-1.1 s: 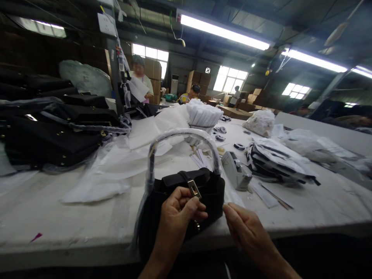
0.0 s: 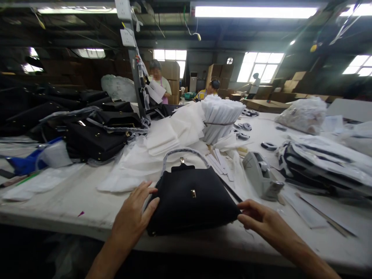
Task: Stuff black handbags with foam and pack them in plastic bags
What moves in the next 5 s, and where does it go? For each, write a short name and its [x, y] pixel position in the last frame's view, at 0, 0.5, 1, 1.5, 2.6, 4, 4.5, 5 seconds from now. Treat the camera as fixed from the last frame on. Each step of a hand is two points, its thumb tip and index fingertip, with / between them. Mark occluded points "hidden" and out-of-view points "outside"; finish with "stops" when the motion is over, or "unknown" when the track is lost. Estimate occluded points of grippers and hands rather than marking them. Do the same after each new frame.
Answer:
black handbag with gold clasp: [192, 198] [185, 197] [186, 198] [185, 191] [185, 190] [178, 188] [196, 198] [186, 194]
white foam sheet: [163, 138] [163, 138] [163, 138] [163, 138] [163, 138] [139, 138] [171, 175] [181, 188]
left hand: [159, 199]/[160, 192] [177, 216]/[182, 197] [172, 216]/[179, 205] [167, 216]/[185, 203] [186, 205]/[184, 200] [187, 193]/[187, 190] [185, 203]/[186, 192] [182, 204]/[183, 195]
right hand: [237, 212]/[236, 210] [193, 207]/[193, 200] [204, 221]/[193, 201] [210, 200]/[190, 197] [189, 199]/[184, 185] [147, 142]/[150, 144] [199, 160]/[202, 155] [193, 209]/[183, 195]

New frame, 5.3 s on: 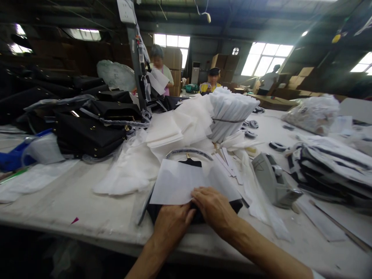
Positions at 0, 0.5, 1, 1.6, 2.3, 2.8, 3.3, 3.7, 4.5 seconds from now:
white foam sheet: [192, 184] [191, 189] [196, 188] [199, 189] [195, 190] [194, 190] [194, 190] [194, 192] [196, 197]
left hand: [190, 209]/[193, 205] [190, 210]/[194, 202] [187, 221]/[192, 210] [198, 223]/[201, 207] [183, 216]/[196, 202] [188, 215]/[196, 206] [196, 215]/[196, 202] [195, 203]/[200, 200] [186, 187]/[190, 188]
right hand: [196, 201]/[191, 200] [202, 206]/[192, 202] [206, 212]/[194, 206] [205, 214]/[195, 206] [204, 206]/[198, 204] [202, 204]/[201, 210] [199, 204]/[199, 204] [207, 201]/[204, 203] [191, 189]/[188, 184]

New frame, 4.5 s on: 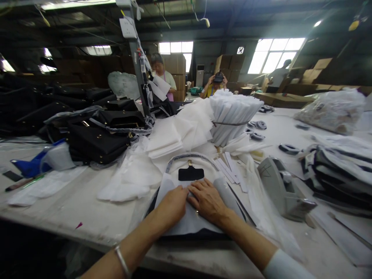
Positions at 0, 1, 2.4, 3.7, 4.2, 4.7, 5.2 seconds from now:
white foam sheet: [195, 205] [194, 209] [197, 211] [194, 218] [194, 217] [192, 212] [190, 210]
left hand: [185, 195]/[189, 195] [189, 186]/[186, 189] [185, 185]/[183, 188] [177, 179]/[178, 176] [181, 178]/[182, 177] [198, 241]/[202, 229] [196, 239]/[199, 220]
right hand: [190, 197]/[187, 190] [194, 185]/[199, 191] [199, 180]/[206, 165] [201, 211]/[189, 205] [201, 218]/[195, 203] [201, 210]/[196, 210] [202, 205]/[197, 203]

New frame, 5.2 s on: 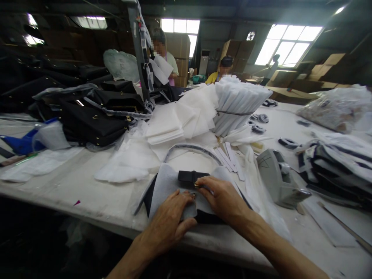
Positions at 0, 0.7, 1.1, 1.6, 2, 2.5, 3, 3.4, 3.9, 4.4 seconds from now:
white foam sheet: [189, 194] [192, 194] [193, 194] [193, 195] [192, 196] [193, 194] [195, 189] [195, 186] [195, 189] [194, 189]
left hand: [193, 220]/[197, 203] [195, 225]/[205, 204] [197, 226]/[199, 209] [197, 223]/[199, 208] [196, 223]/[199, 209] [191, 219]/[198, 205] [173, 207]/[182, 196] [161, 198]/[175, 197] [189, 201]/[184, 199] [179, 188]/[180, 178]
right hand: [202, 190]/[196, 188] [200, 197]/[194, 197] [200, 206]/[194, 205] [199, 203]/[192, 202] [197, 200]/[197, 204] [206, 232]/[199, 195] [220, 221]/[212, 196] [226, 206]/[214, 195] [209, 204]/[214, 206] [202, 192]/[213, 185]

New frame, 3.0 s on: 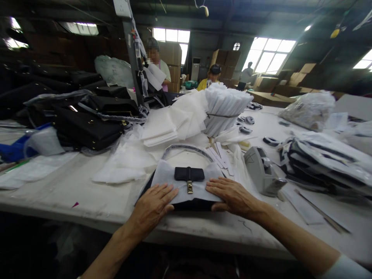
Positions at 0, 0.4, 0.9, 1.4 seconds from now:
left hand: [169, 202]/[177, 191] [158, 194]/[170, 193] [183, 194]/[179, 194] [174, 185]/[175, 177]
right hand: [211, 211]/[204, 190] [216, 196]/[206, 189] [201, 195]/[206, 198] [195, 187]/[205, 181]

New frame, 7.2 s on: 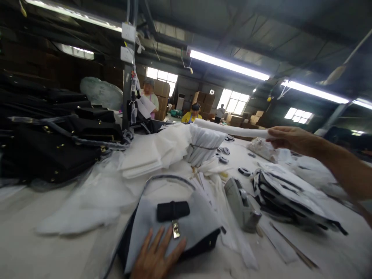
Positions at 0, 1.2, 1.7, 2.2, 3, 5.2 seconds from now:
black handbag with gold clasp: [173, 229] [166, 220] [163, 222] [170, 225] [171, 228] [169, 222]
white foam sheet: [172, 226] [165, 220] [162, 221] [169, 224] stops
long white foam strip: [235, 130] [174, 269] [162, 263] [171, 256] [171, 254] hidden
left hand: [158, 253]/[184, 242] [169, 257]/[185, 241] [162, 253]/[173, 226] [154, 262]/[172, 240] [140, 265]/[164, 253] unknown
right hand: [267, 132]/[260, 139] [206, 266]/[206, 243] [193, 247]/[191, 244] [197, 251]/[180, 243] [193, 251]/[178, 245] [211, 176]/[207, 176]

